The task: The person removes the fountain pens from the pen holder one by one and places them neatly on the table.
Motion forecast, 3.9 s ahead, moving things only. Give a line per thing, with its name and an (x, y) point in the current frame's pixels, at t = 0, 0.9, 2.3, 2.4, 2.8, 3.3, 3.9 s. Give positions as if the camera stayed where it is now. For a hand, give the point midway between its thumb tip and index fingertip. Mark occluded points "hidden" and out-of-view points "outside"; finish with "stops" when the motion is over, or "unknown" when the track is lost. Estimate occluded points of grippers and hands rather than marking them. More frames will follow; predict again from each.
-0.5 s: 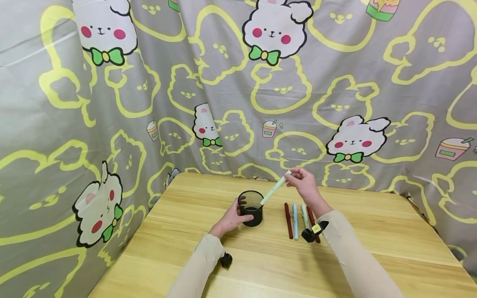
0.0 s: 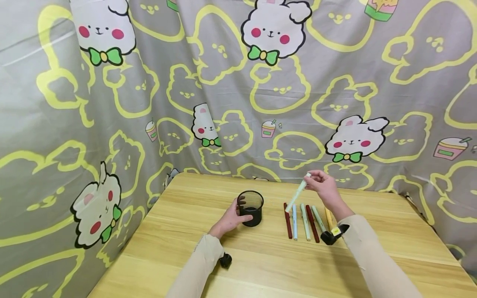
pale green fountain pen: (297, 194) (337, 214) (342, 227) (344, 227) (342, 227) (345, 228) (339, 227)
right hand: (307, 177) (337, 192) (339, 210) stops

